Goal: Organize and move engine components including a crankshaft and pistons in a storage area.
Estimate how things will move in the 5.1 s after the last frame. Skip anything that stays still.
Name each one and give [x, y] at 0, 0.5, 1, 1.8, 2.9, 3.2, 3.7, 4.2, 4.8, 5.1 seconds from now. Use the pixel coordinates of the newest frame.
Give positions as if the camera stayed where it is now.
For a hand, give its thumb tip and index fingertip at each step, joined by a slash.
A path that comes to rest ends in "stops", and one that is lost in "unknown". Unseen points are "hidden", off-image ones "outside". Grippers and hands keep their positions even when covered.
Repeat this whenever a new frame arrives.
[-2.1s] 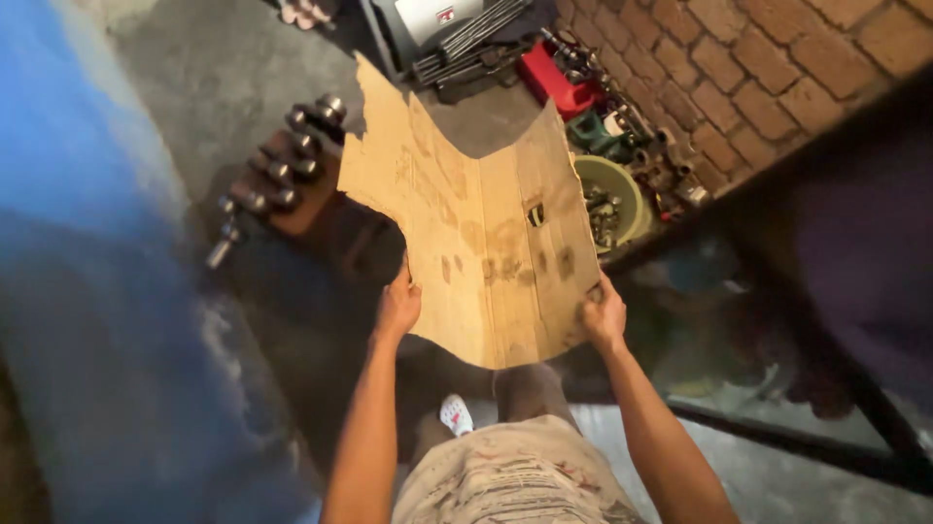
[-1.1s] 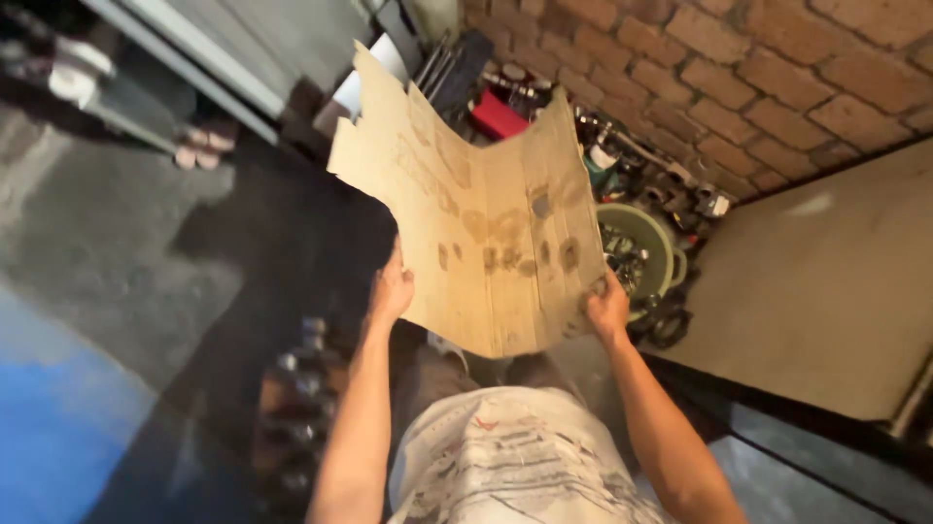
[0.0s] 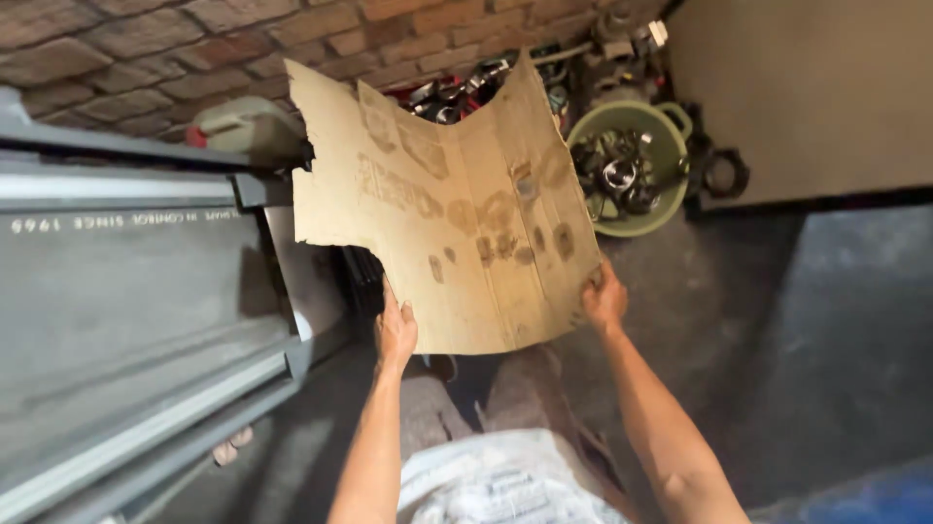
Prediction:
stained cardboard sheet: [455, 215] [451, 194] [453, 187] [452, 210] [456, 209] [450, 210] [454, 213] [460, 208] [456, 216] [470, 221]
left hand: [410, 304]/[384, 272] [410, 286]/[389, 261] [409, 287]/[387, 272] [399, 300]/[388, 292] [407, 194]/[408, 183] [358, 142]/[353, 121] [361, 138]/[359, 117] [357, 142]/[346, 109] [378, 125]/[379, 101] [399, 113]/[404, 84]
right hand: [587, 281]/[596, 250] [566, 277]/[573, 271] [576, 284]/[584, 278] [561, 292]/[574, 286] [555, 303]/[581, 308] [560, 311]/[583, 316] [560, 309]/[575, 311] [555, 304]/[566, 305] [533, 314]/[536, 332] [516, 315]/[516, 330]

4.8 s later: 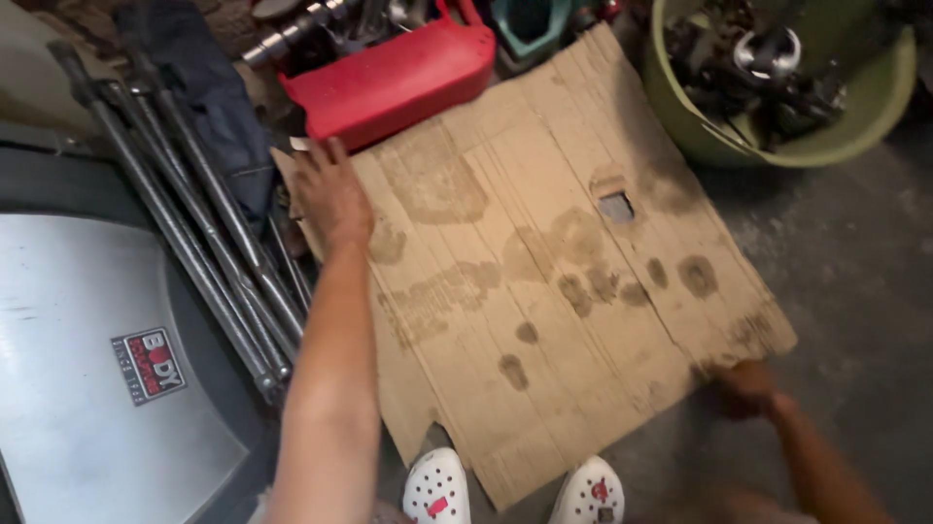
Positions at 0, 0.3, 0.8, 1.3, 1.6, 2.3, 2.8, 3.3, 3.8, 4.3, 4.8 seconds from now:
stained cardboard sheet: [522, 262] [528, 266] [520, 264] [522, 266] [516, 257] [518, 252] [532, 251] [522, 253] [524, 255] [537, 249] [537, 249]
left hand: [341, 174]/[327, 134] [368, 146]/[358, 95] [371, 117]/[396, 75] [374, 96]/[402, 68] [384, 142]/[408, 102] [446, 211]/[445, 158] [516, 342]/[521, 278] [510, 345]/[516, 279] [493, 318]/[484, 246] [702, 358]/[671, 291] [670, 479]/[650, 430]
right hand: [705, 359]/[728, 387] [692, 375]/[696, 400] [658, 395]/[650, 411] [648, 408]/[645, 399] [642, 395]/[637, 385] [636, 391]/[637, 399] [648, 371]/[649, 366] [657, 388]/[654, 407] [672, 368]/[673, 350] [649, 323]/[604, 321] outside

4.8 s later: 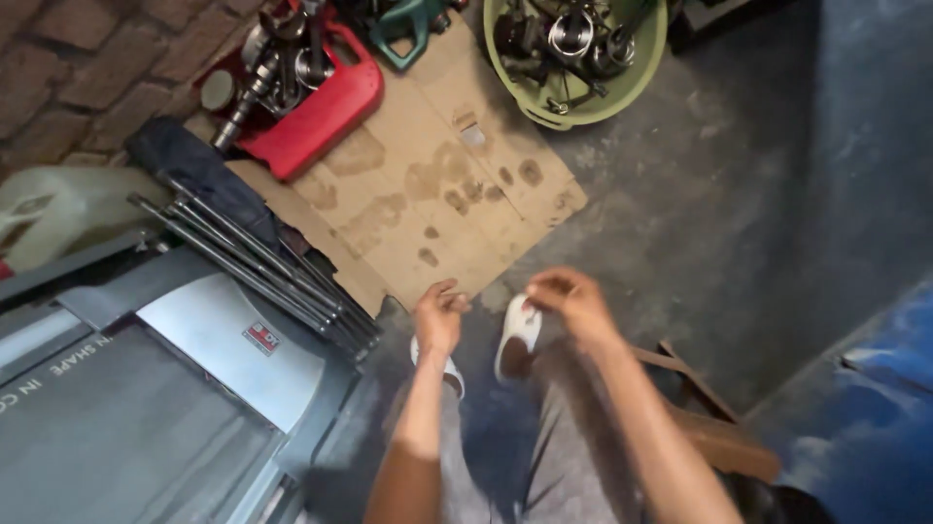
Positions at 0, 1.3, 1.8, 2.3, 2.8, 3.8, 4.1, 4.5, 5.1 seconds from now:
piston with connecting rod: [617, 48] hidden [644, 47] [494, 77] [472, 78] [466, 66] stops
piston with connecting rod: [571, 33] [571, 33] [571, 33] [571, 33] [571, 33] [571, 33] [571, 33] [570, 26] [554, 23]
left hand: [461, 297]/[457, 282] [582, 160]/[575, 157] [562, 147]/[556, 142] [525, 137]/[520, 138] [521, 131]/[517, 131] [531, 128]/[526, 127] [541, 126]/[534, 125] [548, 129]/[542, 129] [540, 127]/[536, 129]
right hand: [533, 289]/[530, 279] [648, 26]/[641, 12] [678, 41]/[686, 39] [530, 65]/[530, 63] [473, 82]/[478, 81] [458, 19]/outside outside outside [582, 13]/outside

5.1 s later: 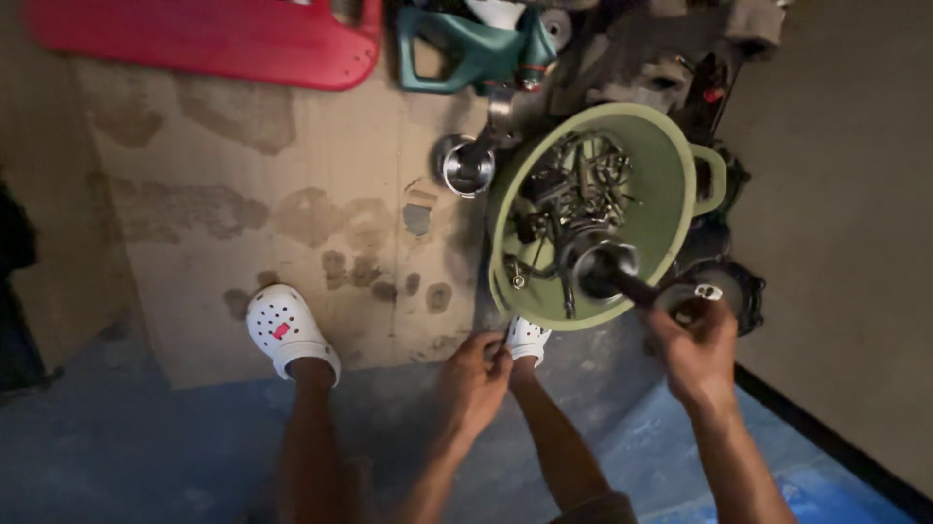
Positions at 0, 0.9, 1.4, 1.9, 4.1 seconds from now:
piston with connecting rod: [612, 271] [402, 125] stops
left hand: [505, 348]/[498, 336] [458, 339]/[454, 327] [463, 336]/[460, 324] [467, 333]/[460, 322] [386, 307]/[380, 298]
right hand: [648, 306]/[663, 297] [414, 107]/[424, 98] [447, 63]/[441, 80] [491, 125]/[489, 128] unknown

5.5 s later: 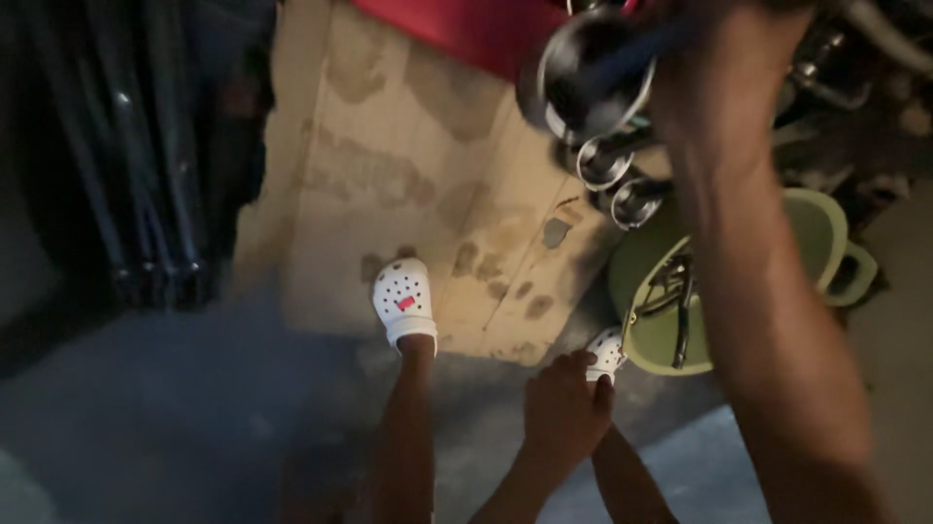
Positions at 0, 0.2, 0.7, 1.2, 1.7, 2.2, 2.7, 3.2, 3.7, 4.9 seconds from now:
piston with connecting rod: hidden [541, 172] [541, 154] [545, 138] stops
piston with connecting rod: hidden hidden hidden hidden hidden hidden hidden [523, 136] [473, 124] [486, 114]
left hand: [606, 381]/[589, 360] [601, 395]/[581, 383] [600, 403]/[591, 397] [606, 390]/[585, 374] [601, 387]/[579, 372] [606, 383]/[581, 366] [609, 392]/[584, 370] [610, 416]/[585, 395] [594, 412]/[569, 393] [526, 226]/[508, 213]

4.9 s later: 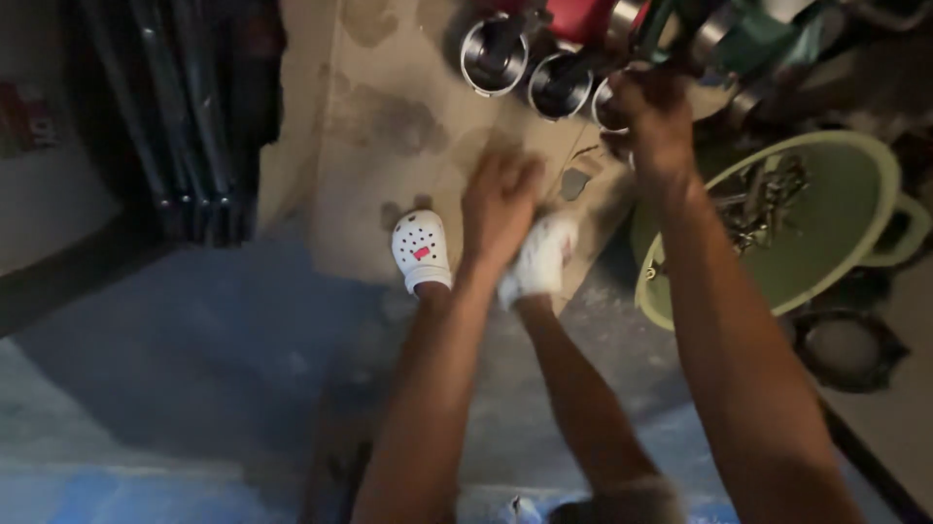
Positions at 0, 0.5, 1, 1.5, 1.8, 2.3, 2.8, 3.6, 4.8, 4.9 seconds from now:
piston with connecting rod: [656, 150] [656, 150] [656, 150] [656, 150] [656, 150] [656, 150] [656, 150] [667, 143] [585, 99] [585, 99]
piston with connecting rod: [615, 102] [615, 102] [615, 102] [615, 102] [613, 107] [542, 94] [521, 42] [545, 48] [522, 63] [522, 63]
piston with connecting rod: [564, 82] [566, 81] [455, 40] [443, 36] stops
piston with connecting rod: [499, 52] [499, 38] [375, 29] [371, 24] stops
left hand: [537, 167]/[520, 156] [526, 42]/[505, 16] [399, 14]/[381, 1] unknown
right hand: [615, 88]/[622, 85] [578, 69]/[600, 49] [457, 28]/[488, 1] [536, 61]/[551, 47] [652, 71]/[663, 73] [561, 78]/[585, 67] [513, 60]/[535, 49] [672, 131]/[670, 133] [620, 261]/[633, 239] [633, 314]/[647, 287]

